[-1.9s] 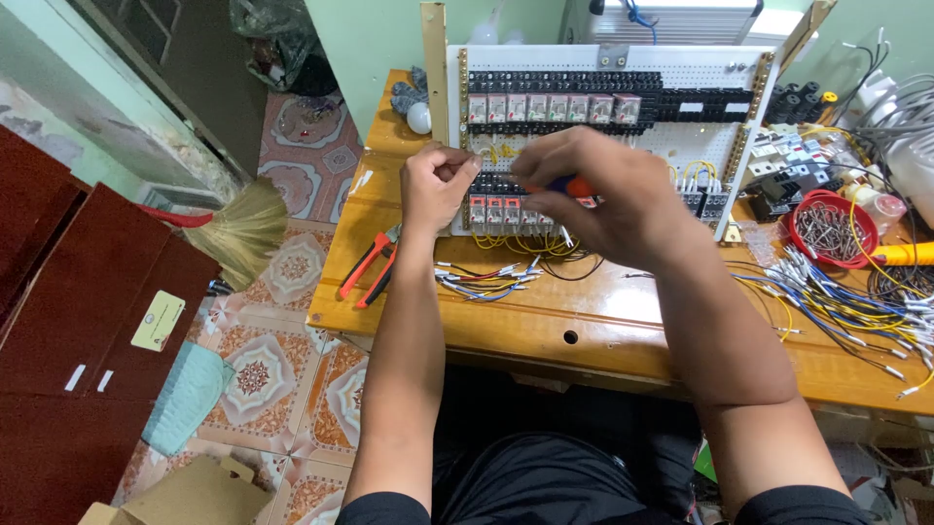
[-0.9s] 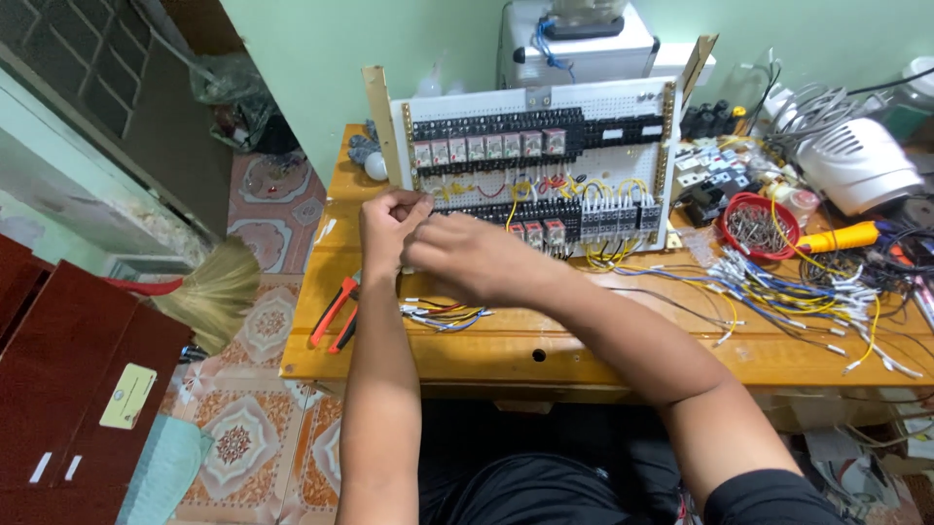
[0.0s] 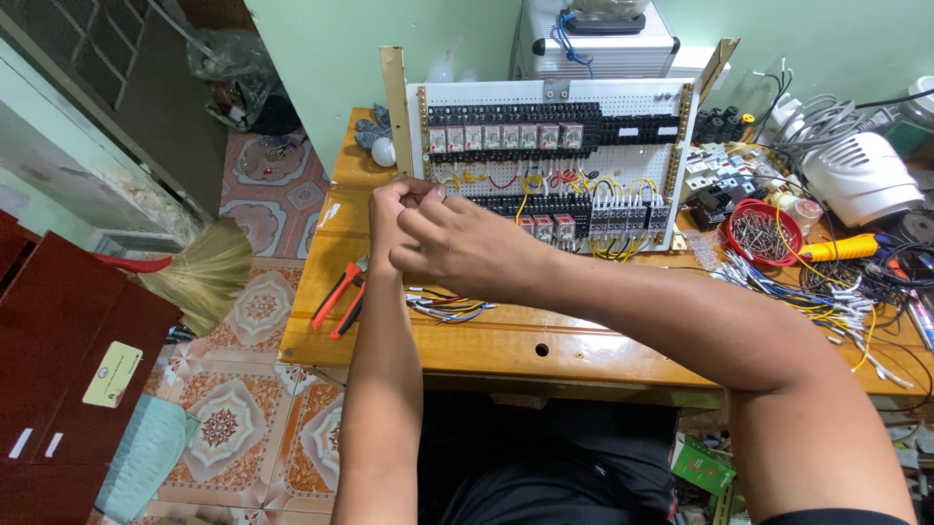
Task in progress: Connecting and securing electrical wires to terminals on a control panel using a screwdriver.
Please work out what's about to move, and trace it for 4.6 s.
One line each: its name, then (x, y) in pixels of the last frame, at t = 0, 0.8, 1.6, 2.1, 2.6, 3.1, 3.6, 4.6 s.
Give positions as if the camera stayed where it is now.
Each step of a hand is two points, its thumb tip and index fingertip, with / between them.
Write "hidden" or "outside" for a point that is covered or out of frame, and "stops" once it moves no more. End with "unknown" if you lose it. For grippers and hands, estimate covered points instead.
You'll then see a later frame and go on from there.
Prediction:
right hand: (422, 253)/(408, 248) (426, 243)/(416, 235) (425, 250)/(413, 228) (416, 274)/(415, 243) (454, 257)/(458, 252) (628, 205)/(633, 209) (625, 202)/(630, 199) (625, 206)/(635, 196)

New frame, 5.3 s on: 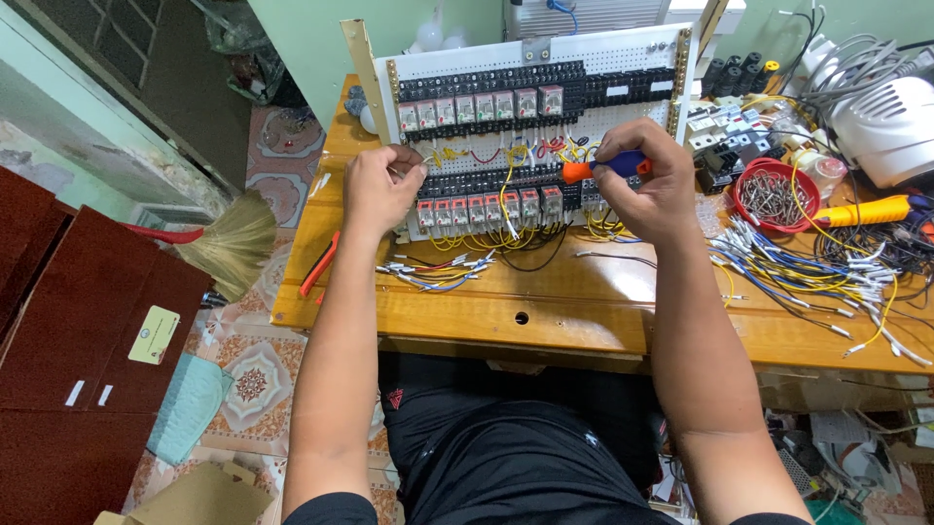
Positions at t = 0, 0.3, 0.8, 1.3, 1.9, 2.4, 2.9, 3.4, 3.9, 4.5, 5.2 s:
orange and blue screwdriver: (585, 171) (584, 172) (582, 172) (581, 173) (580, 173) (579, 173) (580, 173) (579, 173) (578, 174) (642, 179) (638, 185)
short black wire with white ferrules: hidden hidden hidden hidden hidden hidden hidden hidden hidden (430, 266) (419, 250)
left hand: (418, 172)/(421, 165) (420, 169)/(421, 165) (418, 171)/(422, 164) (415, 166)/(418, 161) (415, 167)/(419, 163) (415, 169)/(420, 164) (415, 167)/(418, 163) (415, 168)/(419, 163) (414, 177)/(419, 172) (417, 268)/(406, 260) (389, 244)/(387, 247)
right hand: (599, 166)/(606, 157) (598, 167)/(605, 158) (595, 167)/(602, 159) (595, 168)/(601, 160) (595, 169)/(602, 162) (594, 168)/(601, 165) (594, 169)/(600, 166) (594, 169)/(600, 167) (593, 171)/(599, 168) (664, 121)/(665, 106) (651, 128)/(655, 111)

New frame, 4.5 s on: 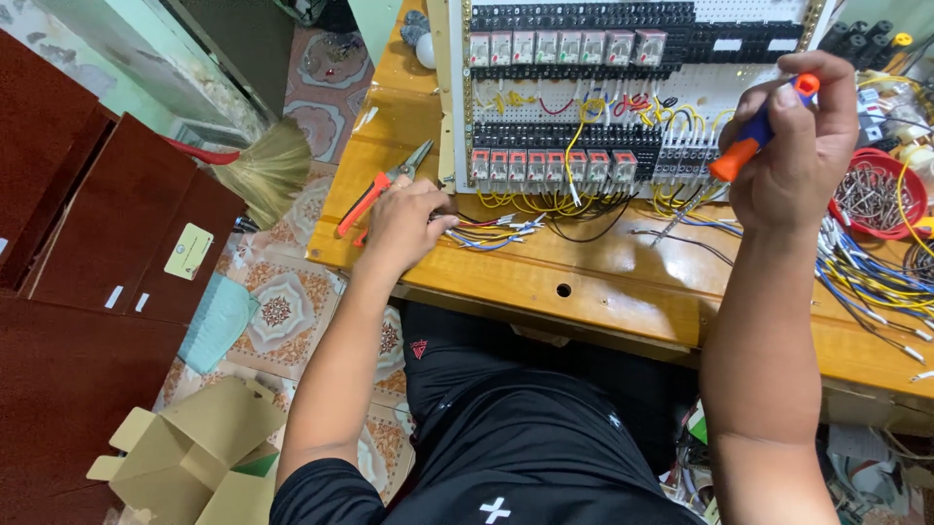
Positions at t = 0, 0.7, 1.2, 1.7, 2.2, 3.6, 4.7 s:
orange and blue screwdriver: (737, 155) (731, 161) (645, 203) (594, 228) (606, 223) (597, 218) hidden
short black wire with white ferrules: (473, 220) (465, 203) (480, 165) (516, 191) (505, 188) (483, 176) (451, 85)
left hand: (459, 221)/(448, 211) (434, 192)/(432, 195) (470, 207)/(475, 190) (540, 213)/(537, 209) (553, 210)/(556, 206) (517, 194)/(514, 193) (459, 107)/(463, 104)
right hand: (784, 87)/(788, 69) (766, 93)/(775, 72) (607, 211)/(597, 194) (551, 232)/(555, 231) (557, 227)/(565, 232) (553, 214)/(560, 223) (492, 110)/(500, 107)

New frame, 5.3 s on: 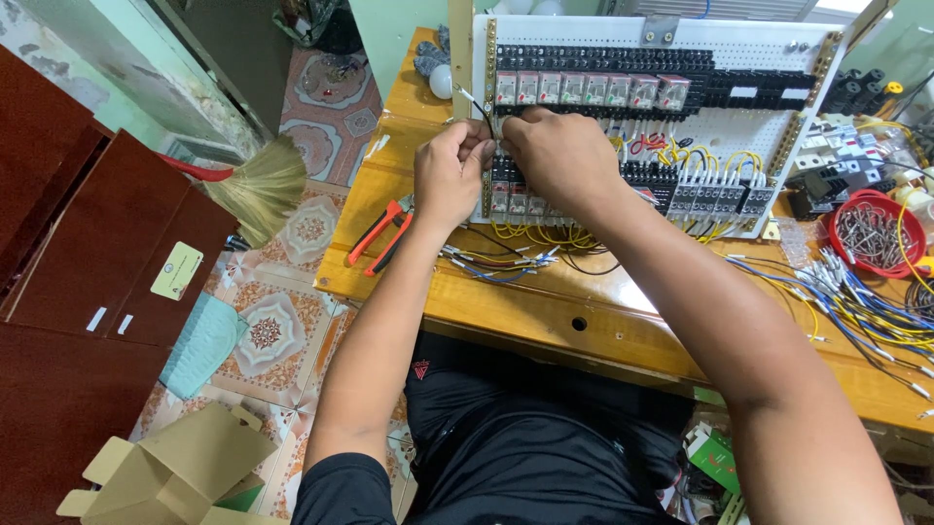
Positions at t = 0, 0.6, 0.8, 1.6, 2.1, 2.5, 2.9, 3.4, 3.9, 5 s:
short black wire with white ferrules: (485, 115) (492, 109) (492, 110) (504, 120) stops

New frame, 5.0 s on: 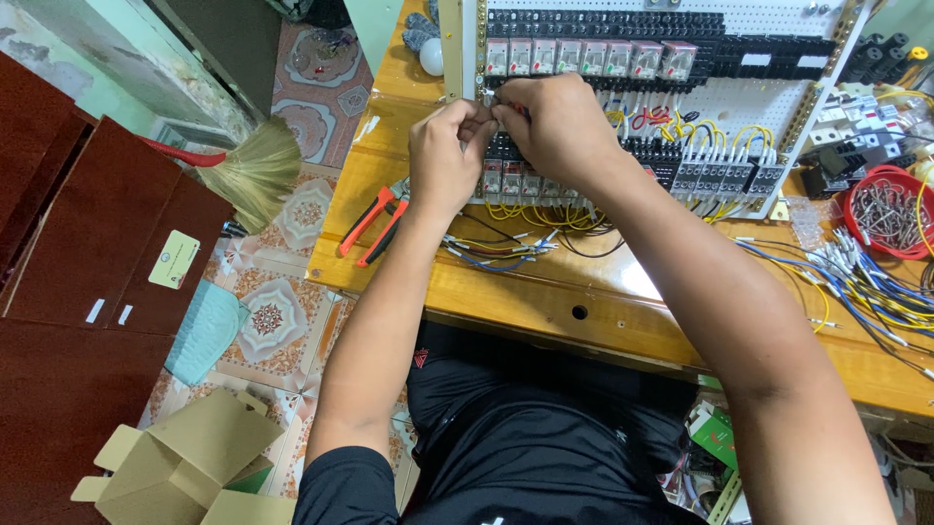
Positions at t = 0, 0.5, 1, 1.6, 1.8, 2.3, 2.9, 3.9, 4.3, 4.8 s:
right hand: (502, 108)/(518, 123) (495, 111)/(503, 113) (496, 110)/(511, 111) (499, 111)/(518, 114) (497, 110)/(518, 113) (508, 108)/(524, 114) (514, 107)/(514, 107) (509, 105)/(521, 116) (504, 102)/(521, 113) (511, 114)/(515, 118)

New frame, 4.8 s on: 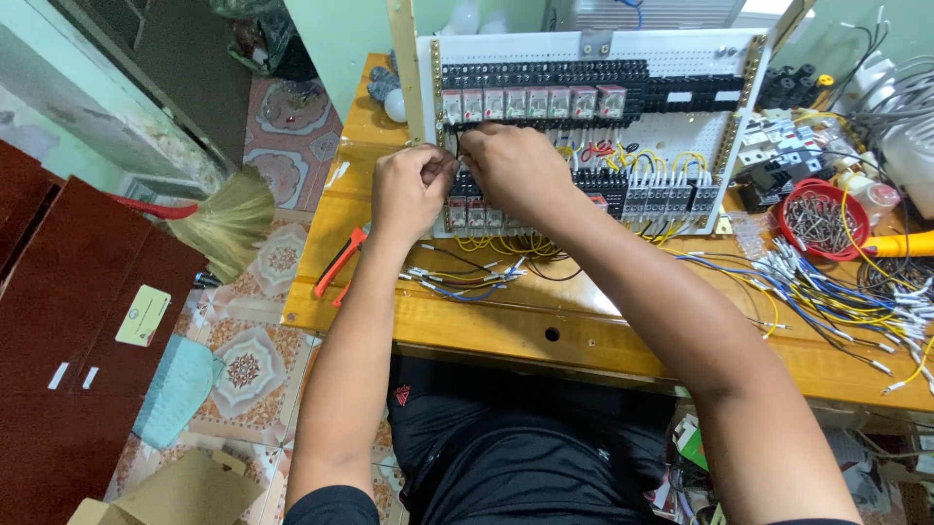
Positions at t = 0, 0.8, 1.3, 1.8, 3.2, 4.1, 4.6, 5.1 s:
left hand: (454, 165)/(452, 170) (445, 162)/(454, 155) (449, 168)/(454, 162) (453, 169)/(454, 164) (453, 166)/(455, 164) (454, 167)/(455, 165) (455, 168)/(447, 174) (465, 169)/(437, 147)
right hand: (470, 156)/(474, 159) (472, 154)/(472, 152) (473, 153)/(468, 153) (487, 179)/(481, 163) (448, 236)/(451, 229) (449, 239)/(435, 215) (449, 248)/(439, 224) (440, 230)/(443, 218)

